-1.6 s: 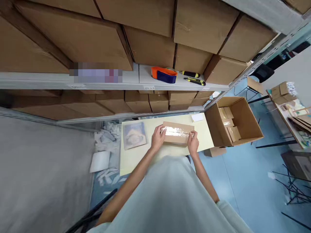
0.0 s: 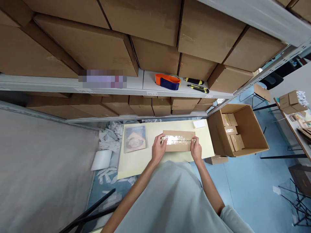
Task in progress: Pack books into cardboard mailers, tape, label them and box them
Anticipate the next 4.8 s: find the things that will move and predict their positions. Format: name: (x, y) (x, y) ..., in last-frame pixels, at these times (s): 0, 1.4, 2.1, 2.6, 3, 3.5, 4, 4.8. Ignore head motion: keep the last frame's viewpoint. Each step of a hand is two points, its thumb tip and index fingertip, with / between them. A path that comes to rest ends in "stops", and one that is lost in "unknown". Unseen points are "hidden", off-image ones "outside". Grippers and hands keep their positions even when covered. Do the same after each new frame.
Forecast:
orange and blue tape dispenser: (168, 82) (168, 82) (164, 82) (174, 115) (177, 135) (181, 149) (184, 158) (187, 164)
left hand: (166, 138)/(165, 136) (167, 138)/(166, 136) (165, 90)/(167, 85) (169, 126)/(169, 125) (172, 146)/(172, 144) (169, 144)/(171, 135) (172, 161)/(172, 160) (159, 158)/(159, 159)
right hand: (193, 140)/(192, 139) (188, 136)/(187, 138) (170, 88)/(169, 81) (173, 123)/(174, 120) (172, 141)/(171, 139) (180, 158)/(180, 155) (186, 165)/(185, 164) (188, 173)/(194, 173)

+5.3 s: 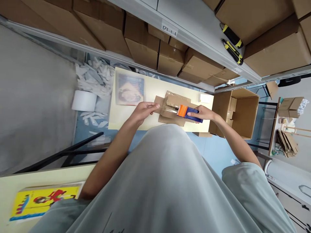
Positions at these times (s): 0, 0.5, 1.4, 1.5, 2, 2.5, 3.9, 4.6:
orange and blue tape dispenser: (189, 113) (185, 111) (185, 112) (184, 112) (211, 117) (199, 116) (197, 9) (203, 20)
left hand: (162, 106)/(159, 108) (163, 104)/(159, 106) (168, 103)/(169, 105) (168, 104)/(168, 105) (167, 103)/(166, 105) (171, 103)/(169, 108) (193, 52)/(199, 28) (164, 109)/(157, 102)
right hand: (187, 115)/(195, 120) (182, 110)/(192, 115) (181, 112)/(190, 116) (182, 114)/(189, 115) (212, 118)/(216, 123) (201, 117)/(202, 118) (204, 29)/(203, 20) (208, 119)/(206, 113)

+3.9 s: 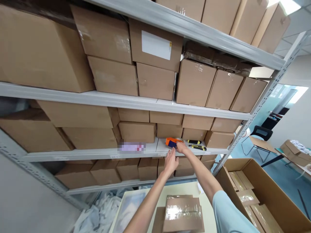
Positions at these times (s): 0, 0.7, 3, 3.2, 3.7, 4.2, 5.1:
small cardboard mailer box: (183, 214) (183, 214) (185, 211) (186, 205) (186, 210) (187, 208) (182, 211)
plastic-wrapped book: (129, 210) (129, 210) (129, 210) (129, 210) (129, 210) (129, 210) (137, 212)
left hand: (176, 158)/(176, 148) (168, 217)/(161, 211) unknown
right hand: (177, 148)/(176, 145) (213, 206)/(211, 200) (202, 194)/(201, 199) (207, 191)/(202, 197) (209, 206)/(209, 206) (205, 212)/(202, 206) (137, 219)/(144, 212)

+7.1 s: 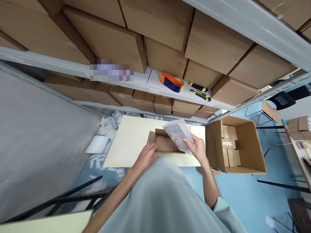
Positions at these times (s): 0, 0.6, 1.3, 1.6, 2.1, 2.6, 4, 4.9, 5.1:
orange and blue tape dispenser: (172, 82) (172, 82) (172, 82) (172, 82) (172, 82) (172, 82) (172, 82) (167, 83) (169, 91)
plastic-wrapped book: (179, 135) (165, 143) (168, 142) (169, 142) (169, 142) (169, 142) hidden hidden hidden
left hand: (160, 154)/(160, 148) (158, 157)/(160, 153) (151, 148)/(153, 144) (153, 147)/(148, 139) (158, 150)/(157, 139) (157, 144)/(158, 135) (150, 139)/(150, 137) (162, 97)/(165, 95) (156, 109)/(158, 105)
right hand: (183, 138)/(183, 135) (169, 145)/(168, 142) (177, 143)/(174, 139) (189, 143)/(191, 140) (179, 153)/(180, 143) (179, 144)/(181, 137) (177, 141)/(175, 140) (171, 92)/(169, 85) (170, 99)/(170, 94)

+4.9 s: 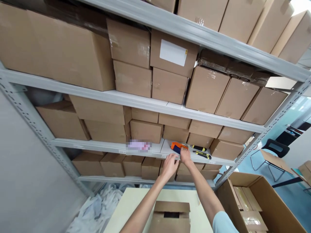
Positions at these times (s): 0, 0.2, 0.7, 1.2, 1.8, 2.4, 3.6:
orange and blue tape dispenser: (178, 148) (181, 154) (182, 201) (176, 219) outside outside (183, 215)
left hand: (176, 160)/(178, 158) (173, 173)/(174, 169) (176, 217)/(175, 215) (168, 206)/(168, 194) (166, 226)/(166, 232) (153, 222)/(153, 225) (150, 216)/(151, 218)
right hand: (182, 155)/(180, 149) (182, 161)/(182, 157) (178, 214)/(178, 207) outside/(174, 231) outside outside (179, 215)/(188, 219)

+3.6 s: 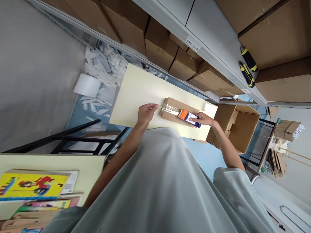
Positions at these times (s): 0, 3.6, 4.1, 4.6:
orange and blue tape dispenser: (190, 118) (199, 121) (207, 123) (222, 57)
left hand: (157, 106)/(158, 106) (170, 107)/(169, 107) (174, 107)/(172, 101) (208, 82)/(218, 63)
right hand: (189, 121)/(194, 123) (201, 124)/(202, 126) (207, 126)/(208, 128) (220, 69)/(222, 65)

